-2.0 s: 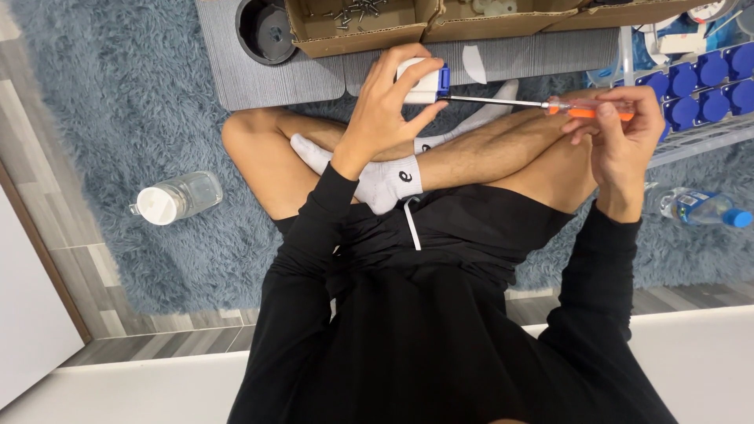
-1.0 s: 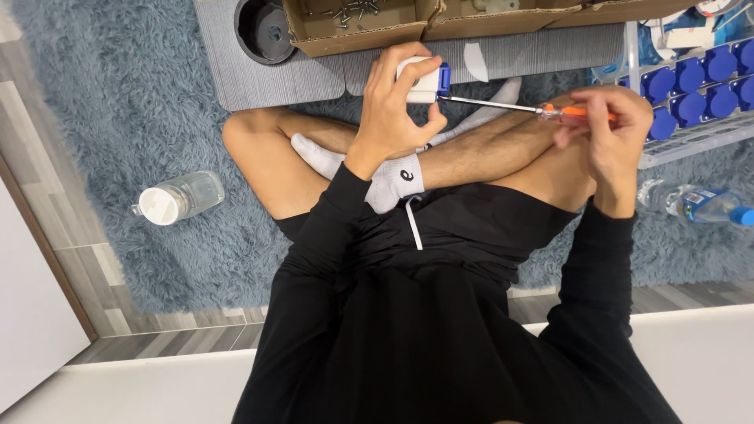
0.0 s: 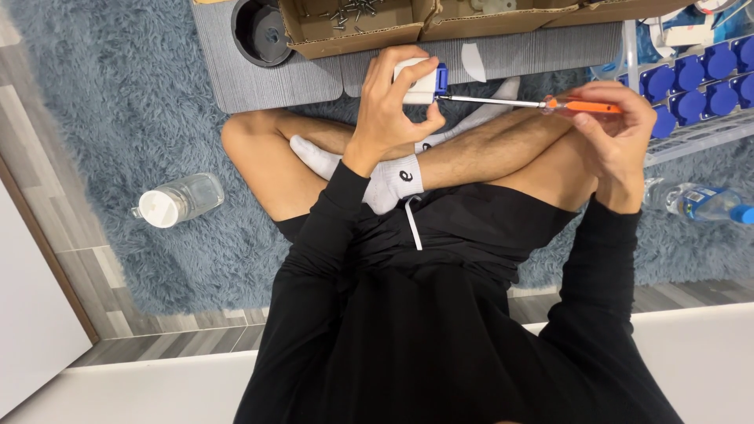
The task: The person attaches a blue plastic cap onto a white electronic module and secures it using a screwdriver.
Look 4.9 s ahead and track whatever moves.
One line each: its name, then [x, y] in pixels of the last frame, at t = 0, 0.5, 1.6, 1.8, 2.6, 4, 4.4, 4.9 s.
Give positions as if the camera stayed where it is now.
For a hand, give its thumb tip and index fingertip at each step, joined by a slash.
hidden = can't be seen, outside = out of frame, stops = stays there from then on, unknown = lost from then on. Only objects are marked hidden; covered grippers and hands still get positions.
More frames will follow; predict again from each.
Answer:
orange-handled screwdriver: [549, 105] [552, 105] [557, 103] [559, 102] [573, 98] [560, 101] [549, 103] [540, 107]
left hand: [433, 100]/[434, 62] [434, 98]/[434, 61] [437, 89]/[433, 53] [439, 84]/[437, 56] [420, 49]/[412, 47] [414, 93]/[424, 63] [414, 98]/[427, 68] [438, 108]/[429, 79]
right hand: [581, 108]/[581, 95] [578, 112]/[588, 94] [588, 112]/[595, 101] [589, 112]/[597, 104] [608, 111]/[618, 102] [618, 104]/[612, 98] [603, 103]/[599, 99] [594, 101]/[583, 99]

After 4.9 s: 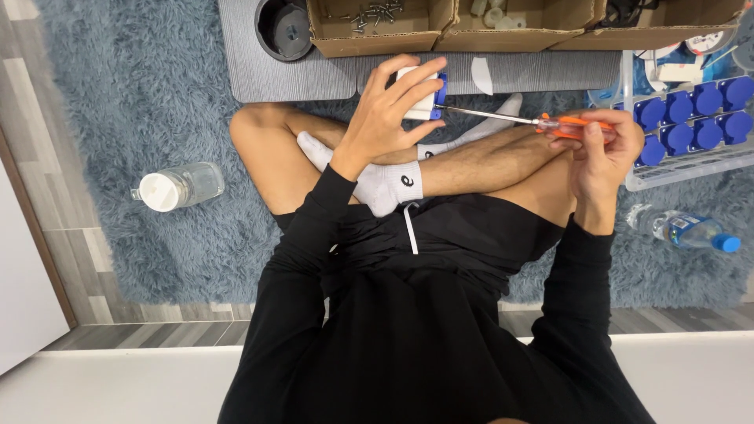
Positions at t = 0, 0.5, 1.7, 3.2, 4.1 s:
left hand: [445, 116]/[440, 85] [444, 119]/[441, 86] [444, 112]/[440, 83] [434, 100]/[447, 74] [431, 95]/[444, 71]
right hand: [594, 120]/[584, 118] [570, 135]/[581, 129] [563, 126]/[568, 117] [558, 114]/[554, 111] [551, 122]/[560, 105]

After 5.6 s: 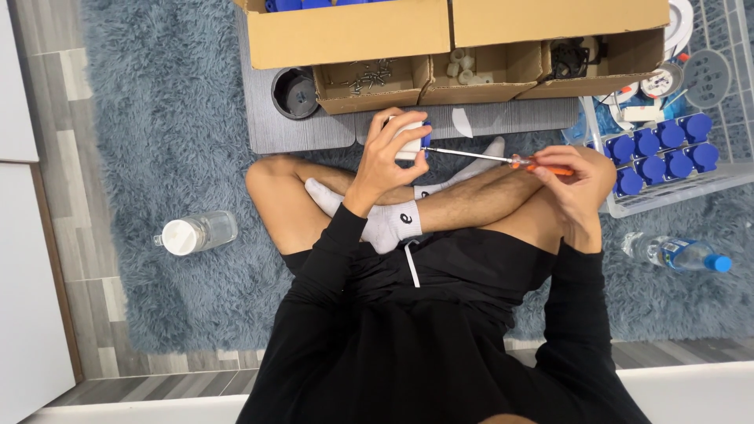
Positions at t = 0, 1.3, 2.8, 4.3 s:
orange-handled screwdriver: [515, 161] [524, 158] [535, 150] [525, 156]
left hand: [424, 150]/[432, 129] [430, 144]/[437, 134] [426, 144]/[413, 106] [424, 145]/[424, 136]
right hand: [532, 167]/[538, 154] [553, 160]/[553, 151] [571, 159]/[568, 144] [563, 156]/[564, 151]

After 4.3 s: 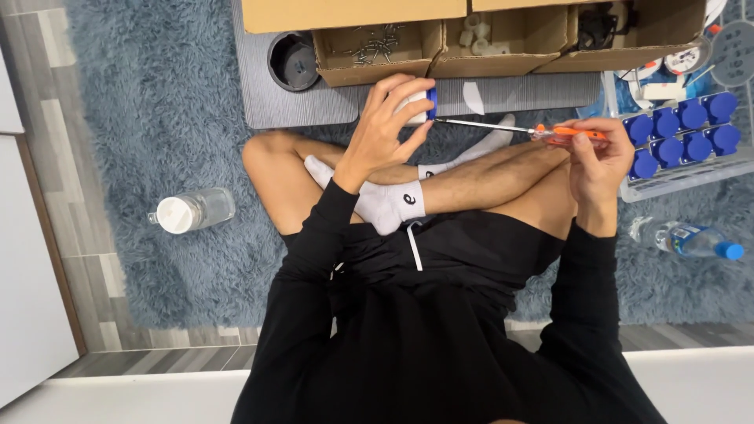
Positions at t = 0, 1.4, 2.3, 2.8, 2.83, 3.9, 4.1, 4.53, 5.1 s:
orange-handled screwdriver: [537, 131] [528, 128] [527, 126] stops
right hand: [579, 131]/[580, 125] [555, 133]/[559, 124] [548, 137]/[556, 123] [550, 130]/[555, 123] [550, 132]/[557, 123] [553, 118]/[551, 115] [550, 128]/[556, 117] stops

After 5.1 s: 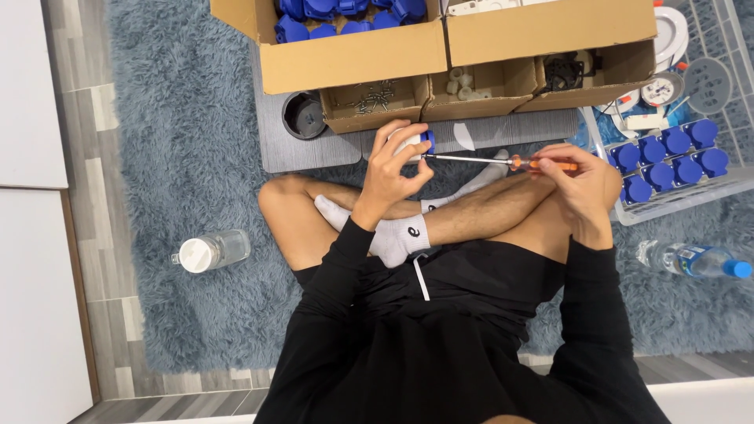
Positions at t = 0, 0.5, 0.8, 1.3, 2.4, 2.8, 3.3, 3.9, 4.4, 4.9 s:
orange-handled screwdriver: [515, 163] [517, 162] [517, 160] [517, 163] [520, 165] [526, 166] [536, 167] stops
left hand: [419, 156]/[428, 149] [420, 156]/[428, 149] [420, 157]/[428, 149] [421, 159]/[427, 153] [423, 158]/[428, 152] [426, 156]/[429, 150] [427, 155]/[431, 150] [410, 138]/[399, 135] [434, 160]/[417, 127] [433, 162]/[424, 143]
right hand: [539, 161]/[540, 156] [544, 152]/[535, 157] [541, 163]/[539, 154] [536, 170]/[542, 155] [540, 171]/[547, 152] [547, 170]/[553, 161] [561, 176]/[567, 164] [560, 181]/[568, 164] [570, 164]/[571, 160] [574, 161]/[572, 160]

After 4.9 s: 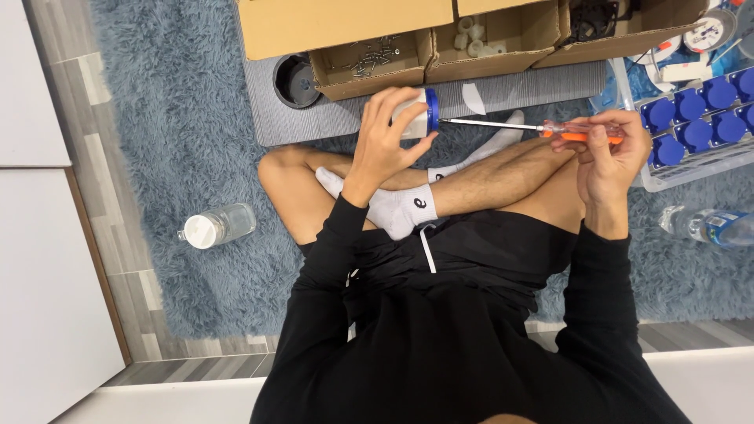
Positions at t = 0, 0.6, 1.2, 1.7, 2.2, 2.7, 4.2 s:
orange-handled screwdriver: [547, 128] [541, 131] [536, 132] [532, 133] [532, 135] [529, 135] [525, 134]
left hand: [435, 128]/[424, 107] [435, 132]/[432, 113] stops
right hand: [595, 122]/[593, 120] [586, 124]/[588, 121] [584, 121]/[583, 122] [565, 133]/[575, 122] [562, 126]/[561, 123] [560, 126]/[553, 121] [557, 118]/[549, 121]

